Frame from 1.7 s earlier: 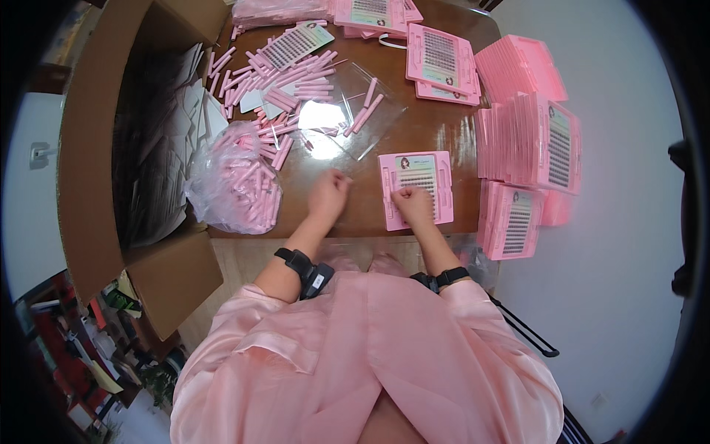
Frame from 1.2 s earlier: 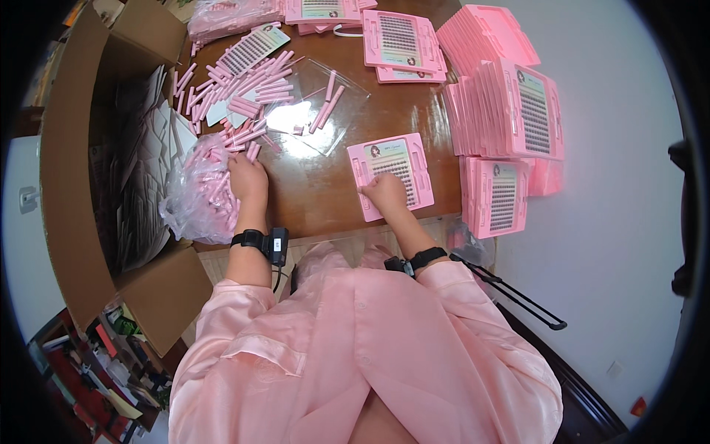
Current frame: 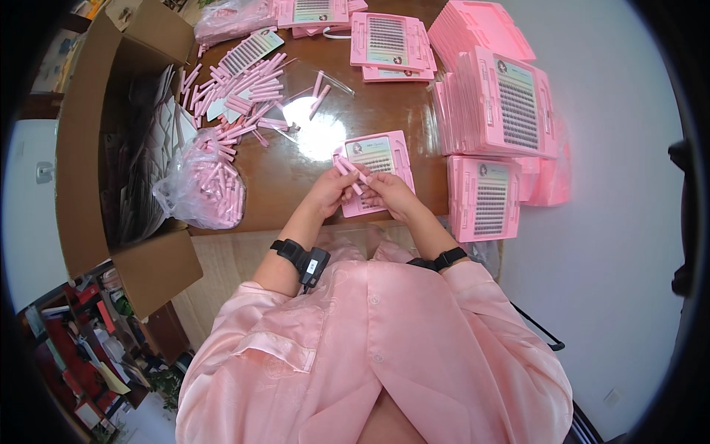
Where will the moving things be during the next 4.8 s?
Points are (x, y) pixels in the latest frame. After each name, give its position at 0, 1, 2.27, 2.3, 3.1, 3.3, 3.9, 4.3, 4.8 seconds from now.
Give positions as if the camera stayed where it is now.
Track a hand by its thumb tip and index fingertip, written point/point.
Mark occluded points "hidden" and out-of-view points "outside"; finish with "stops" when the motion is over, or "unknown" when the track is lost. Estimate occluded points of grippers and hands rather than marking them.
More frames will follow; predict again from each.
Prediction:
pink eyelash tray: (376, 170) (373, 173) (362, 161) stops
clear plastic lid: (311, 98) (311, 98) (309, 95) (312, 94) (271, 117) (261, 112) hidden hidden hidden
pink tube: (354, 170) (405, 165) (381, 100) (380, 99) (287, 170) (267, 167) stops
pink tube: (347, 178) (325, 183) hidden hidden hidden hidden hidden hidden hidden
left hand: (357, 174)/(364, 170) (343, 182)/(336, 191) (346, 93)/(345, 93) (351, 81)/(349, 82) (262, 169)/(258, 165) (233, 158)/(221, 155) (212, 169)/(201, 171) (215, 172)/(206, 169) (247, 161)/(241, 149)
right hand: (366, 182)/(362, 183) (408, 150)/(407, 149) (396, 110)/(398, 106) (398, 107)/(401, 102) (297, 157)/(301, 159) (269, 145)/(272, 142) (246, 140)/(244, 136) (241, 141)/(243, 141) (247, 149)/(247, 147)

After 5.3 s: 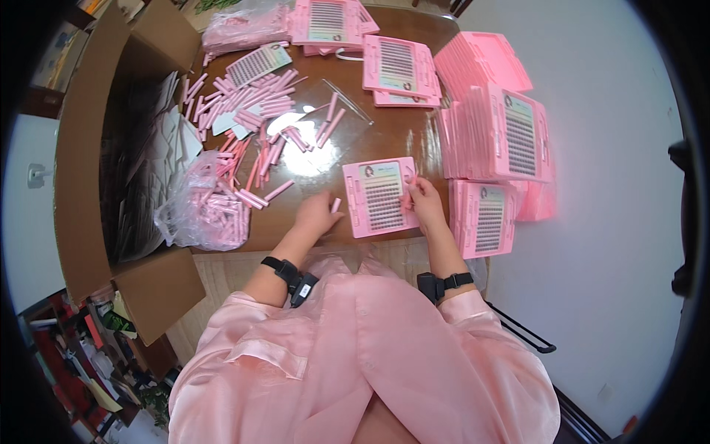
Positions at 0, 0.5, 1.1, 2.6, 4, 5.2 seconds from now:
pink eyelash tray: (382, 196) (377, 195) (379, 196) (377, 200) (382, 188) (491, 222)
clear plastic lid: hidden hidden hidden (383, 154) (386, 186) (493, 220)
pink tube: (335, 205) (291, 194) stops
left hand: (340, 210)/(330, 204) (326, 189)/(315, 188) (350, 197)/(340, 195) (315, 183)/(317, 187) (344, 190)/(336, 185) (457, 188)/(456, 192)
right hand: (406, 188)/(403, 181) (406, 187)/(406, 190) (408, 195)/(410, 198) (387, 171)/(395, 140) (406, 194)/(415, 195) (501, 231)/(505, 228)

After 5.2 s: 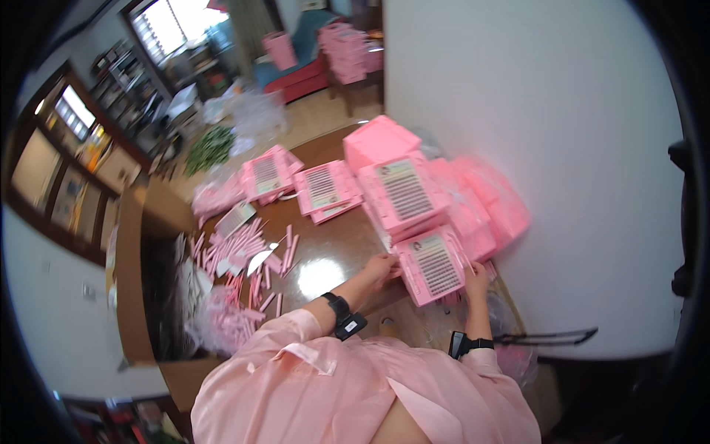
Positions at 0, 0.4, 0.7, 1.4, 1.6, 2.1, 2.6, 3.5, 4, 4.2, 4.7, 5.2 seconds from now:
pink eyelash tray: (325, 186) (325, 186) (324, 187) (330, 276) (344, 297) (327, 297) (330, 296) (332, 285) stops
pink tube: (278, 304) (278, 304) (278, 304) (278, 304) (278, 304) (278, 304) (278, 304) (278, 304) (311, 318) (293, 310) (271, 300) (271, 300)
left hand: (398, 255)/(402, 258) (311, 258)/(313, 261) (311, 204)/(310, 207) (309, 313)/(307, 312) (283, 316)/(277, 314) (254, 297)/(249, 295) (270, 302)/(267, 300) (291, 277)/(291, 274) (312, 327)/(313, 330) (288, 306)/(287, 310) (253, 299)/(249, 298) (249, 297)/(246, 297)
right hand: (466, 267)/(470, 263) (452, 259)/(453, 255) (382, 277)/(384, 276) (357, 271)/(351, 264) (362, 281)/(354, 278) (343, 274)/(344, 267) (356, 278)/(366, 278) (369, 282)/(376, 284) (344, 296)/(351, 295) (326, 289)/(333, 288) (331, 291)/(336, 291) (318, 300)/(330, 296)

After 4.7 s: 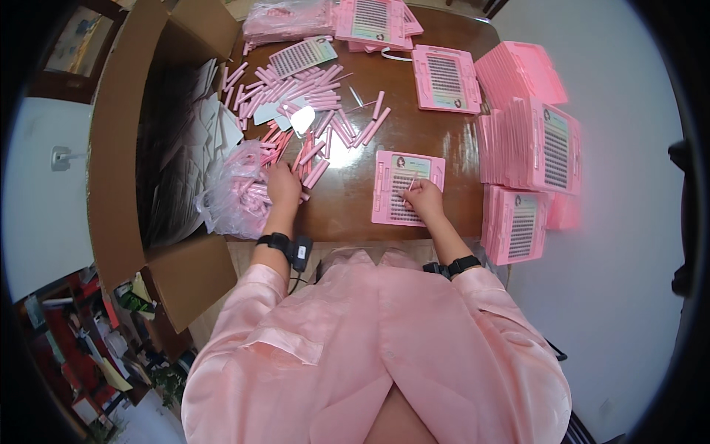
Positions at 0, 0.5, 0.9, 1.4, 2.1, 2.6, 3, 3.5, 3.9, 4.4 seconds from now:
white-backed eyelash card: (303, 55) (303, 55) (303, 55) (303, 55) (303, 55) (303, 55) (303, 55) (328, 65) (421, 138) (392, 124)
clear plastic lid: (337, 122) (337, 122) (337, 122) (337, 122) (337, 122) (337, 122) (338, 124) (329, 98) (344, 165) (337, 178)
left hand: (294, 167)/(287, 163) (292, 165)/(286, 163) (396, 197)/(392, 196) (371, 188)/(363, 182) (373, 188)/(367, 184) (373, 189)/(366, 185) (342, 141)/(337, 138) (304, 130)/(305, 128) (329, 169)/(328, 168) (308, 184)/(298, 173)
right hand: (399, 192)/(405, 194) (378, 194)/(392, 195) (398, 187)/(395, 187) (433, 187)/(435, 190) (433, 194)/(433, 195) (434, 195)/(444, 199) (438, 191)/(443, 196) (420, 168)/(425, 163) (420, 171)/(421, 158) (416, 153)/(413, 153)

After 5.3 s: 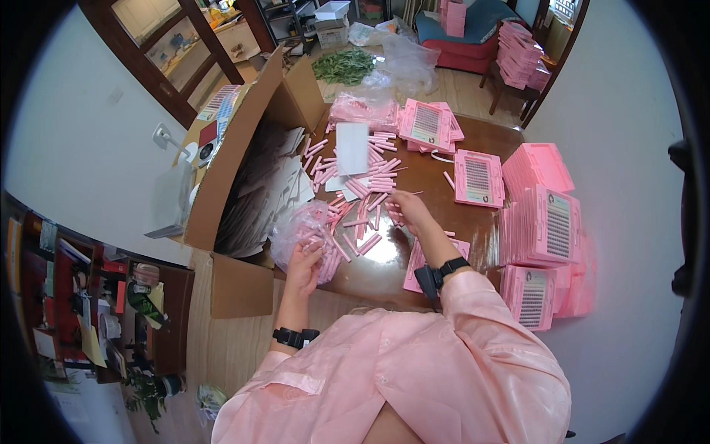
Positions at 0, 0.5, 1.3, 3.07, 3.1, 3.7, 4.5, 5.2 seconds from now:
pink eyelash tray: (430, 266) (435, 265) (443, 265) (558, 225) stops
pink eyelash tray: (478, 179) (478, 179) (478, 179) (478, 179) (478, 178) (442, 200) (401, 292) (403, 269)
pink eyelash tray: hidden hidden hidden hidden hidden (485, 173) (475, 175) (454, 280)
clear plastic lid: (353, 239) (430, 259) (444, 263) (557, 225) (557, 225) (557, 225) hidden hidden
left hand: (320, 252)/(310, 240) (401, 270)/(396, 249) (413, 252)/(410, 255) (495, 197)/(497, 200) (488, 194)/(490, 198) (422, 214)/(424, 211) (411, 259)/(410, 258) (409, 234)/(411, 229)
right hand: (392, 190)/(388, 195) (450, 273)/(457, 273) (462, 280)/(465, 274) (590, 259)/(578, 257) (593, 264)/(584, 262) (482, 245)/(474, 250) (486, 200)/(480, 205) (460, 305)/(453, 321)

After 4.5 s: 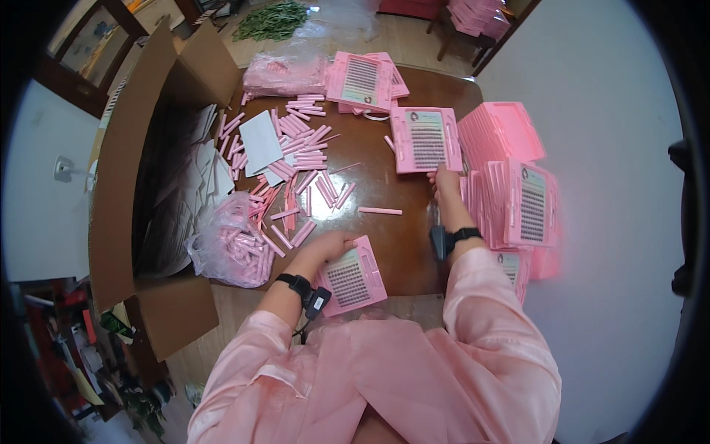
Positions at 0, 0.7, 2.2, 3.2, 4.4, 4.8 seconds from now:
pink eyelash tray: (349, 277) (349, 250) (349, 250) (351, 253) (338, 252) (338, 252)
pink eyelash tray: (426, 139) (408, 263) (418, 262) (418, 262) (415, 262) (407, 260)
left hand: (355, 244)/(355, 241) (349, 217)/(351, 209) (314, 230)/(300, 229) (321, 244)/(313, 242) (398, 285)/(401, 236) (391, 267)/(383, 225)
right hand: (440, 164)/(432, 170) (418, 286)/(412, 304) (404, 265)/(404, 259) (376, 239)/(380, 237) (439, 267)/(441, 263) (425, 245)/(431, 239)

